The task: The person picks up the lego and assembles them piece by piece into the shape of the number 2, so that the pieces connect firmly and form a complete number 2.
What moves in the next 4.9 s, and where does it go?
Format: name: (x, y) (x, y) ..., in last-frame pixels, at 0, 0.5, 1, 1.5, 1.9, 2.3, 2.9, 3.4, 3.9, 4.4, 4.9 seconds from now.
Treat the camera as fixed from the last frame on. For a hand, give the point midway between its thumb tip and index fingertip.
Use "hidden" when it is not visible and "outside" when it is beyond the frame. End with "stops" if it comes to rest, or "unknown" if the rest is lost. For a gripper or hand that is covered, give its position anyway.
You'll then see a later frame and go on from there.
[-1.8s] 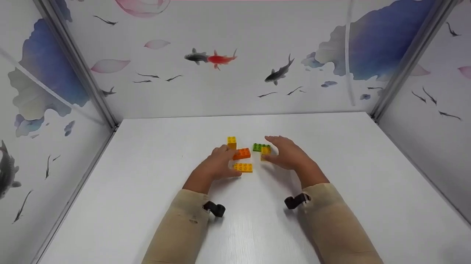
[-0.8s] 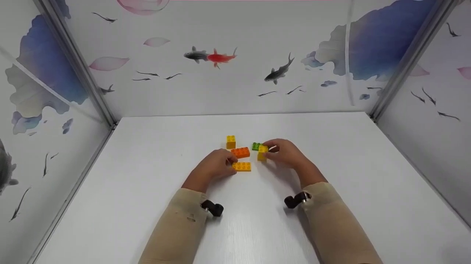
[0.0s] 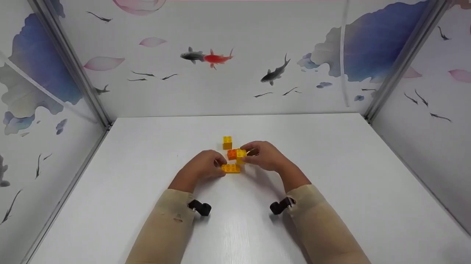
small square yellow lego brick: (241, 157) (229, 163) stops
right hand: (245, 155) (232, 161) (230, 165) (229, 166) (229, 167) (229, 167) (231, 162) (245, 149) stops

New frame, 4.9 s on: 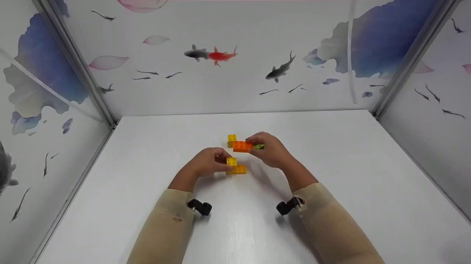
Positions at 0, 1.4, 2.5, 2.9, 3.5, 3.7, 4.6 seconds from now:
orange lego brick: (242, 147) (237, 157) stops
right hand: (250, 148) (245, 158) stops

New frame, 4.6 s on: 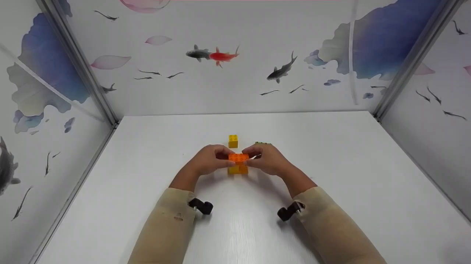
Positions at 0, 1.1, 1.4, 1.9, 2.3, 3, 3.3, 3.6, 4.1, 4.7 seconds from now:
small square yellow lego brick: (233, 141) (233, 141) (232, 141) (237, 141) (244, 139) (247, 144) (245, 147) (244, 149) stops
right hand: (246, 159) (241, 138) (239, 140) (243, 139) (249, 137) (252, 143) (251, 145) (250, 148) (249, 150) (249, 151)

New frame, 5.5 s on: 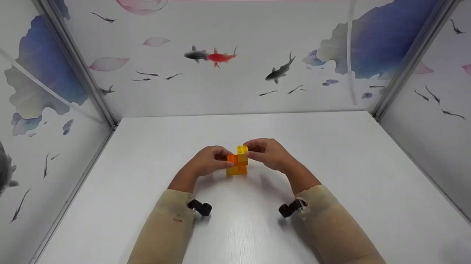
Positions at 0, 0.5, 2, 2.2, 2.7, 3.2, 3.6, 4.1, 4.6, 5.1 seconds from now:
flat green lego brick: hidden hidden (260, 146) (260, 146) (260, 146) (261, 146) (262, 142) (260, 138) (252, 138) (240, 145)
right hand: (248, 151) (248, 151) (263, 144) (268, 144) (270, 145) (269, 148) (269, 144) (268, 141) (259, 140) (248, 148)

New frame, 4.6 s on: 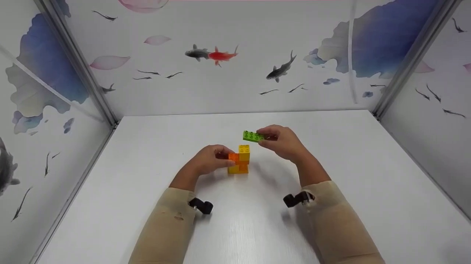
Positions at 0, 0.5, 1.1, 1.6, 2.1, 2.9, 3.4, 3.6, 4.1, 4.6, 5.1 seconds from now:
flat green lego brick: (253, 136) (241, 144) (239, 146) (239, 147) (239, 147) (239, 147) (240, 148) (239, 148) (239, 147) (240, 144) (241, 139)
right hand: (260, 139) (249, 146) (246, 147) (246, 147) (246, 147) (246, 147) (252, 142) (254, 145) (252, 157) (251, 155) (253, 151)

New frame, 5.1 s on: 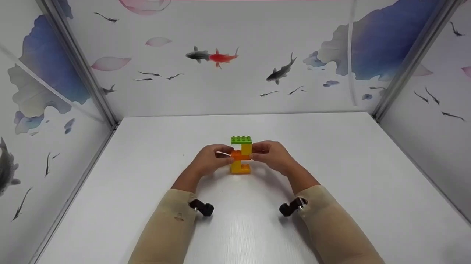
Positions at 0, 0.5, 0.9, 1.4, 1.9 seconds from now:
small square yellow lego brick: (236, 164) (237, 160) (239, 156) stops
small square yellow lego brick: (247, 150) (246, 143) stops
left hand: (238, 155) (237, 153) (239, 153) (240, 155) (229, 142)
right hand: (253, 153) (255, 151) (255, 150) (256, 153) (261, 144)

